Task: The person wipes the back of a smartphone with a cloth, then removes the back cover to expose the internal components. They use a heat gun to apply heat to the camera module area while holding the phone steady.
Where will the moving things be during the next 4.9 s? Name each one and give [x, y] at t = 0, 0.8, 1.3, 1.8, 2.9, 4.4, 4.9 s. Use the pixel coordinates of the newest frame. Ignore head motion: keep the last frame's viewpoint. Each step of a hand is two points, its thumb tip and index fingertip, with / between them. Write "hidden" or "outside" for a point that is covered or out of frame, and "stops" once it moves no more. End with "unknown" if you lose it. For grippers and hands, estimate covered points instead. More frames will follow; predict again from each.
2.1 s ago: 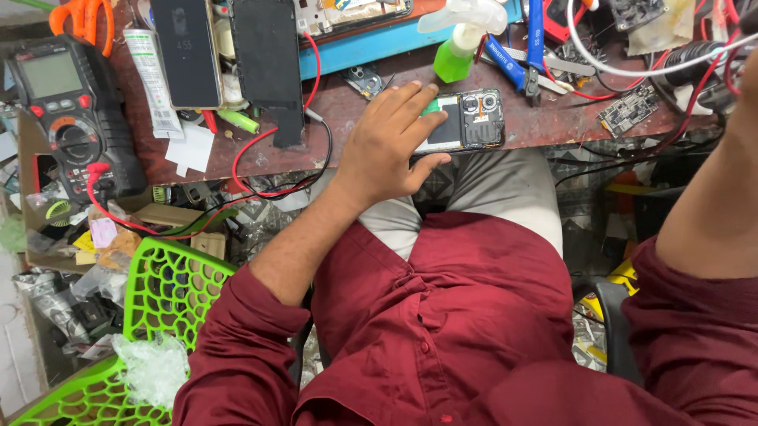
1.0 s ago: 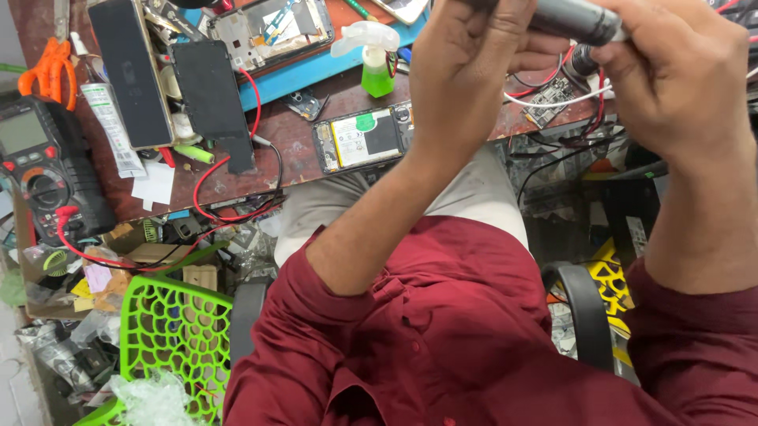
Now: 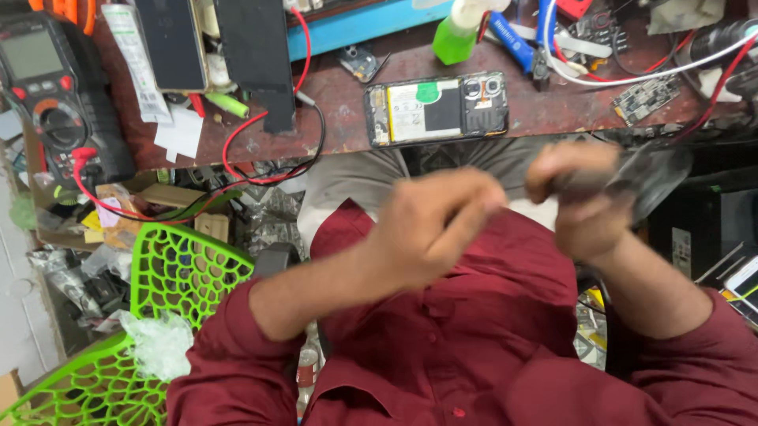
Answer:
grey pen-shaped electric screwdriver: [604, 180] [587, 84] [579, 80] [574, 83] [551, 93] [643, 61] [630, 60]
left hand: [492, 199]/[490, 202] [483, 148]/[467, 106] [485, 143]/[468, 104] [486, 140]/[473, 107] [475, 152]/[469, 115] [465, 119]/[456, 108] outside/[346, 1]
right hand: [586, 201]/[542, 169] [536, 112]/[581, 71] [531, 105]/[574, 66] [530, 109]/[570, 71] [510, 118]/[538, 84] [611, 82]/[640, 48] [648, 79]/[677, 34]

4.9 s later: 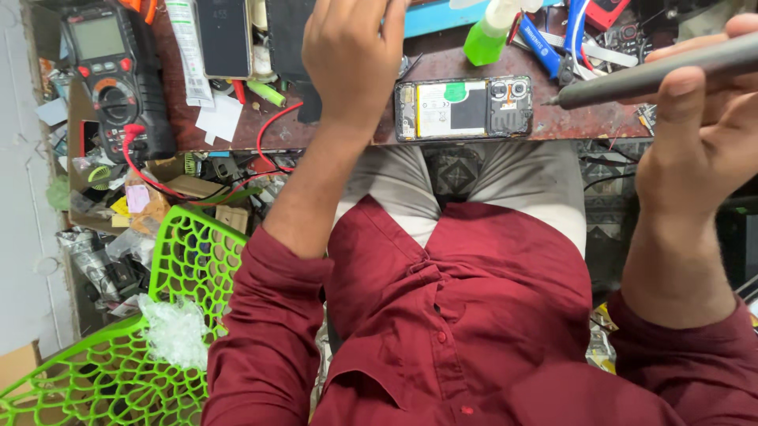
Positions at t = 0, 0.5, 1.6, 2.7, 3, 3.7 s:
grey pen-shaped electric screwdriver: [663, 75] [633, 103] [540, 115] outside outside outside
white charging cable: [583, 59] [583, 59] [633, 86] outside stops
left hand: outside/[388, 7] [514, 139]/[496, 91] [534, 148]/[540, 110] outside outside outside
right hand: [682, 93]/[713, 51] [569, 129]/[609, 97] [713, 58]/[733, 54] unknown

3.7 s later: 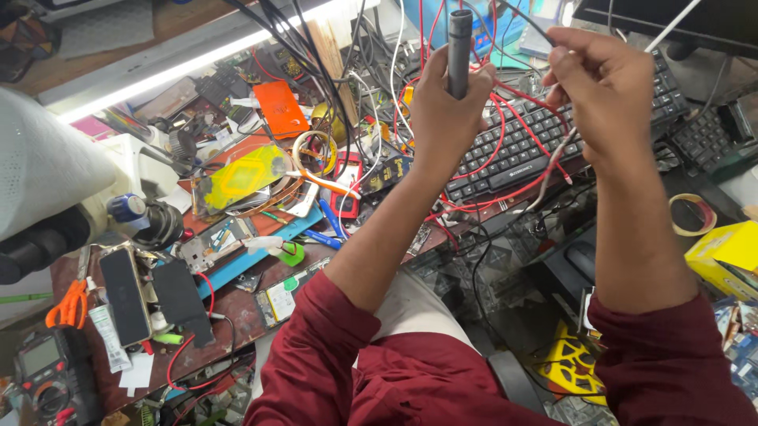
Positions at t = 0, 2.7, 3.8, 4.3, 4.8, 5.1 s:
grey pen-shaped electric screwdriver: [458, 65] [330, 305] [418, 74] outside [357, 108] [306, 230]
red charging cable with white plug: [521, 18] hidden hidden outside outside [204, 88]
left hand: [491, 70]/[473, 55] [372, 310]/[382, 298] [454, 82]/[452, 71] outside [387, 65]/[382, 54] [338, 195]/[344, 182]

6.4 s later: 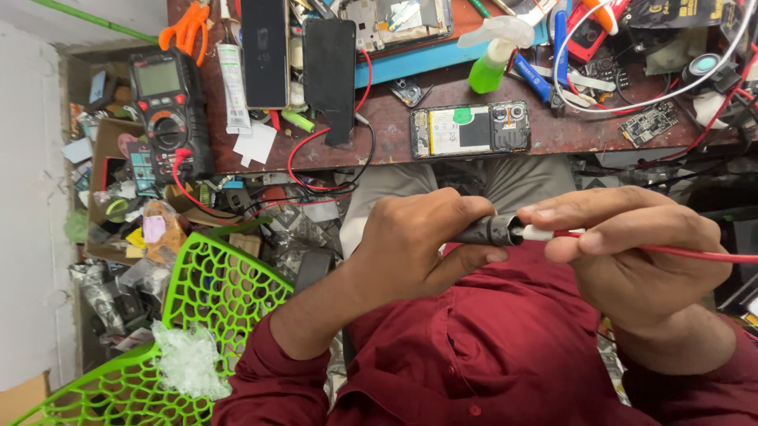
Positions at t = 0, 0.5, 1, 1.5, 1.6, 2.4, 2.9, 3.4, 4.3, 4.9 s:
grey pen-shaped electric screwdriver: [471, 231] [526, 235] [639, 165] [618, 106] [613, 111] [576, 117] [566, 106] [589, 112] [600, 99] [586, 108]
red charging cable with white plug: [687, 253] [680, 232] hidden hidden hidden [670, 95] [636, 85] hidden hidden [664, 83]
left hand: [504, 262]/[488, 212] [516, 259]/[542, 206] [489, 171]/[494, 129] [503, 164]/[480, 121] [504, 164]/[484, 121] [505, 161]/[486, 118] [495, 163]/[487, 129] [490, 156]/[487, 136] [486, 150]/[472, 141] [496, 140]/[485, 133]
right hand: [557, 245]/[590, 232] [529, 262]/[549, 187] [623, 169]/[656, 148] [601, 111]/[629, 90] [595, 122]/[622, 98] [548, 144]/[567, 128] [536, 132]/[548, 102] [577, 135]/[589, 99] [584, 114]/[594, 90] [565, 121]/[571, 105]

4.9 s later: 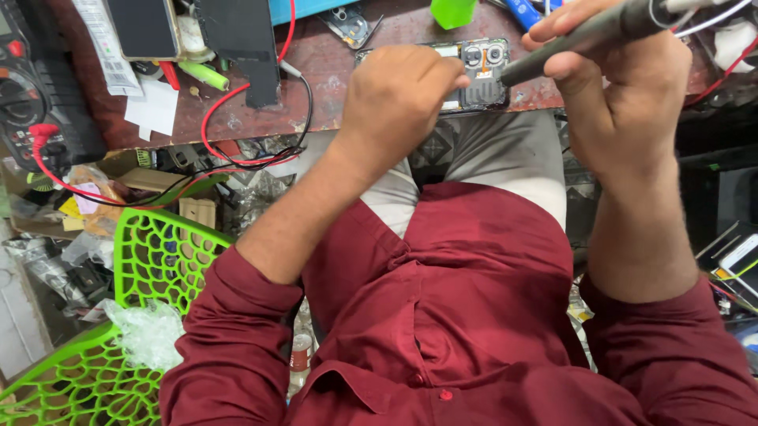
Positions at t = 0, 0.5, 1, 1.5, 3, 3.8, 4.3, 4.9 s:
grey pen-shaped electric screwdriver: [586, 41] [589, 36] [604, 32] [588, 34] [590, 23] [588, 27] [583, 25] [573, 27]
left hand: [467, 85]/[453, 77] [496, 96]/[480, 86] [492, 91]/[479, 82] unknown
right hand: [557, 62]/[566, 37] [562, 54]/[566, 37] [598, 57]/[603, 17] [554, 58]/[569, 36] [607, 40]/outside [608, 47]/[625, 1] [604, 40]/outside [566, 38]/[580, 20]

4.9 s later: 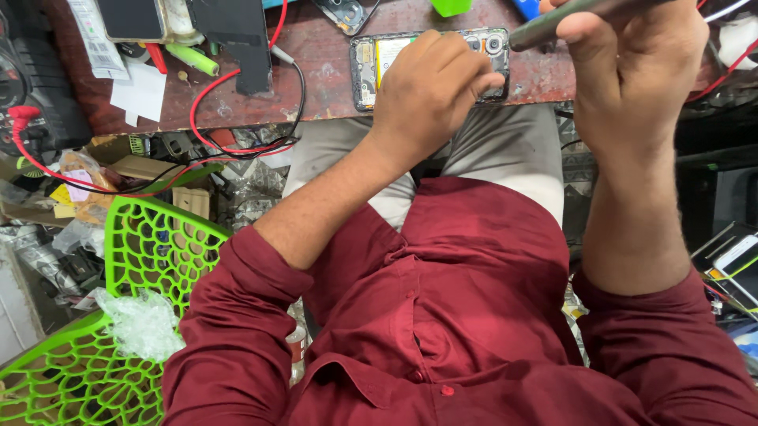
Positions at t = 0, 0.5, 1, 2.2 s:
grey pen-shaped electric screwdriver: [574, 17] [581, 15] [612, 27] [559, 19]
left hand: [501, 81]/[480, 73] [494, 75]/[479, 66] [491, 71]/[483, 59] [483, 54]/[472, 53]
right hand: [567, 28]/[582, 10] [588, 34]/outside [646, 39]/outside [567, 40]/outside

